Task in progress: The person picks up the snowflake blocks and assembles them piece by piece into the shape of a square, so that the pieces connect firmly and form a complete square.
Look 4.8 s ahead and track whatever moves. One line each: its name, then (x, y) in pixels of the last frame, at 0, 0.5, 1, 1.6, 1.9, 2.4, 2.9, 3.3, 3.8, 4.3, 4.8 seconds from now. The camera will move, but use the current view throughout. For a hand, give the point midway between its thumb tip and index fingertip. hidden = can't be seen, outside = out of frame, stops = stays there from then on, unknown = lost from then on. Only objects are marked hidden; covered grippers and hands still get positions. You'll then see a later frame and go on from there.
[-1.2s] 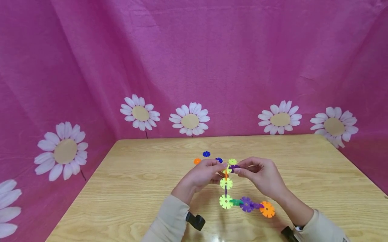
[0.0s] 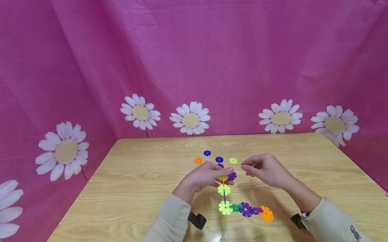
yellow-green snowflake block: (233, 161) (233, 161) (231, 160) (231, 160) (229, 161) (231, 165) (235, 171) (235, 173) (236, 174) stops
right hand: (242, 166) (238, 165) (233, 160) (232, 158) (231, 158) (234, 162) (238, 167) (240, 168) stops

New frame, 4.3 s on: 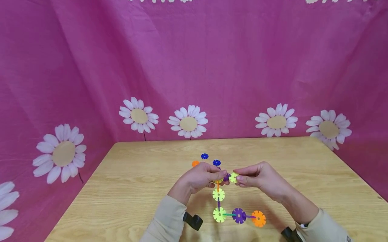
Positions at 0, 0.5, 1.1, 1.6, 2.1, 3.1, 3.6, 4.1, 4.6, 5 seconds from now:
multicolored snowflake block chain: (218, 194) (221, 193) (222, 204) (226, 209) (220, 205) (212, 199) stops
purple snowflake block: (227, 178) (228, 178) (226, 184) (225, 187) (223, 186) (217, 181) stops
yellow-green snowflake block: (233, 177) (235, 176) (234, 183) (234, 187) (231, 184) (225, 178) stops
purple snowflake block: (217, 168) (217, 168) (217, 168) (217, 168) (217, 168) (217, 168) (218, 168) (221, 167) (229, 172) (234, 174)
left hand: (229, 174) (231, 173) (235, 178) (236, 183) (233, 181) (224, 178) stops
right hand: (236, 172) (238, 171) (234, 176) (233, 178) (233, 177) (218, 168) (219, 167) (222, 167) (230, 170) (236, 171)

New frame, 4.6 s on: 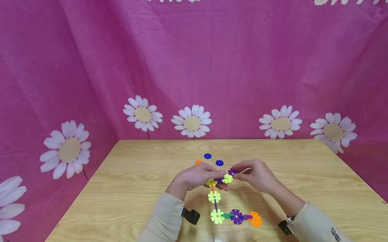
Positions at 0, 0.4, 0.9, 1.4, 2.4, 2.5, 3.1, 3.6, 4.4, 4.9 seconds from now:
multicolored snowflake block chain: (214, 197) (214, 197) (214, 197) (213, 196) (213, 194) (213, 195) (212, 203) (211, 209) (204, 206) (203, 206)
purple snowflake block: (219, 181) (219, 180) (219, 180) (220, 179) (219, 178) (220, 179) (218, 184) (214, 189) (208, 186) (207, 187)
yellow-green snowflake block: (227, 179) (227, 178) (227, 178) (228, 177) (227, 177) (228, 176) (226, 182) (222, 186) (216, 184) (215, 185)
purple snowflake block: (232, 172) (238, 175) (238, 174) (238, 174) (237, 174) (238, 173) (236, 180) (233, 183) (225, 181) (224, 181)
right hand: (233, 170) (240, 172) (239, 172) (239, 172) (239, 175) (238, 174) (236, 176) (232, 178) (233, 169) (224, 163)

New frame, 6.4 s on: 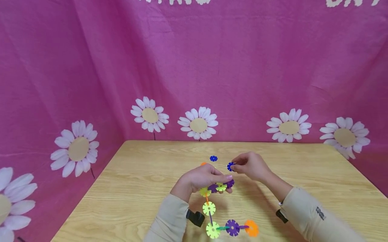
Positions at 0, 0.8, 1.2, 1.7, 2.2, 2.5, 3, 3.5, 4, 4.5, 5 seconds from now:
multicolored snowflake block chain: (209, 208) (209, 208) (209, 208) (210, 211) (210, 212) (213, 214) (214, 213) (210, 220) (207, 216) stops
purple snowflake block: (213, 188) (213, 188) (213, 188) (214, 190) (214, 191) (216, 192) (217, 192) (212, 197) (207, 193) stops
yellow-green snowflake block: (221, 187) (221, 187) (221, 186) (223, 190) (223, 191) (224, 192) (226, 191) (220, 195) (215, 189) stops
blue snowflake block: (231, 167) (239, 177) (239, 180) (241, 182) (242, 184) (241, 185) (244, 184) (237, 190) (231, 181) stops
right hand: (232, 164) (240, 173) (241, 175) (241, 177) (241, 179) (241, 179) (242, 178) (236, 182) (225, 173) (214, 168) unknown

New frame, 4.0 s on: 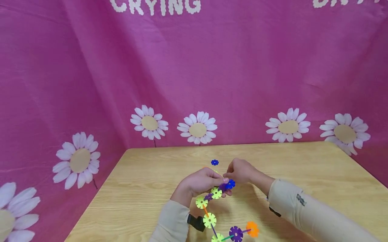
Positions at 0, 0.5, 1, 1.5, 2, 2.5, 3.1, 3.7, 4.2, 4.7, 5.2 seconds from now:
multicolored snowflake block chain: (209, 220) (207, 219) (207, 218) (207, 218) (208, 217) (211, 214) (215, 215) (218, 215) (229, 216) (241, 231) (244, 237)
purple snowflake block: (209, 197) (207, 196) (207, 196) (207, 196) (208, 195) (208, 191) (210, 192) (213, 193) (219, 195) (224, 211) (227, 216)
yellow-green snowflake block: (216, 193) (215, 192) (215, 192) (215, 192) (216, 190) (215, 187) (217, 188) (220, 187) (224, 189) (226, 201) (228, 207)
purple snowflake block: (223, 188) (223, 187) (223, 187) (223, 187) (222, 185) (221, 181) (223, 181) (226, 182) (229, 182) (227, 193) (230, 198)
blue snowflake block: (230, 184) (230, 184) (230, 184) (230, 184) (229, 183) (227, 177) (229, 178) (232, 178) (233, 178) (229, 187) (229, 192)
yellow-green snowflake block: hidden hidden hidden hidden hidden (236, 184) (237, 183) (235, 181) (236, 176) (236, 186) (238, 193)
left hand: (230, 183) (229, 183) (228, 182) (229, 182) (230, 180) (228, 175) (230, 175) (233, 176) (235, 177) (238, 182) (242, 188)
right hand: (226, 175) (215, 171) unknown

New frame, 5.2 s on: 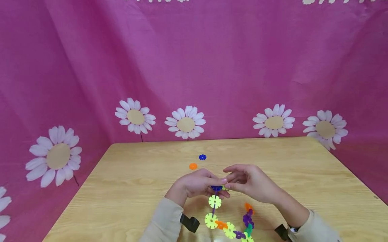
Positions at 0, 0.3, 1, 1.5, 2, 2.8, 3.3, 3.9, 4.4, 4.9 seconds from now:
multicolored snowflake block chain: (230, 231) (228, 227) (226, 225) (224, 223) (225, 223) (224, 220) (225, 220) (224, 219) (224, 221) (226, 223)
purple snowflake block: (213, 211) (211, 208) (210, 206) (209, 206) (209, 206) (207, 203) (208, 203) (208, 203) (208, 204) (210, 208)
yellow-green snowflake block: (215, 202) (213, 199) (210, 197) (210, 197) (210, 197) (208, 194) (209, 194) (208, 194) (209, 195) (210, 198)
purple snowflake block: (216, 193) (214, 191) (212, 189) (211, 189) (211, 189) (209, 187) (210, 187) (209, 187) (210, 187) (211, 190)
blue snowflake block: (216, 188) (214, 186) (212, 184) (211, 184) (211, 184) (209, 181) (209, 181) (209, 181) (210, 182) (211, 185)
yellow-green snowflake block: (225, 188) (224, 184) (222, 182) stops
blue snowflake block: (202, 157) (202, 157) (202, 157) (201, 157) (203, 159) (211, 166) (219, 170) (228, 175) (226, 180) (227, 180)
left hand: (229, 183) (226, 181) (220, 180) (219, 181) (220, 181) (216, 177) (221, 175) stops
right hand: (226, 176) (224, 168) (215, 162) (204, 157) (205, 158) (213, 163) (221, 167) (230, 170) (229, 174) (228, 175)

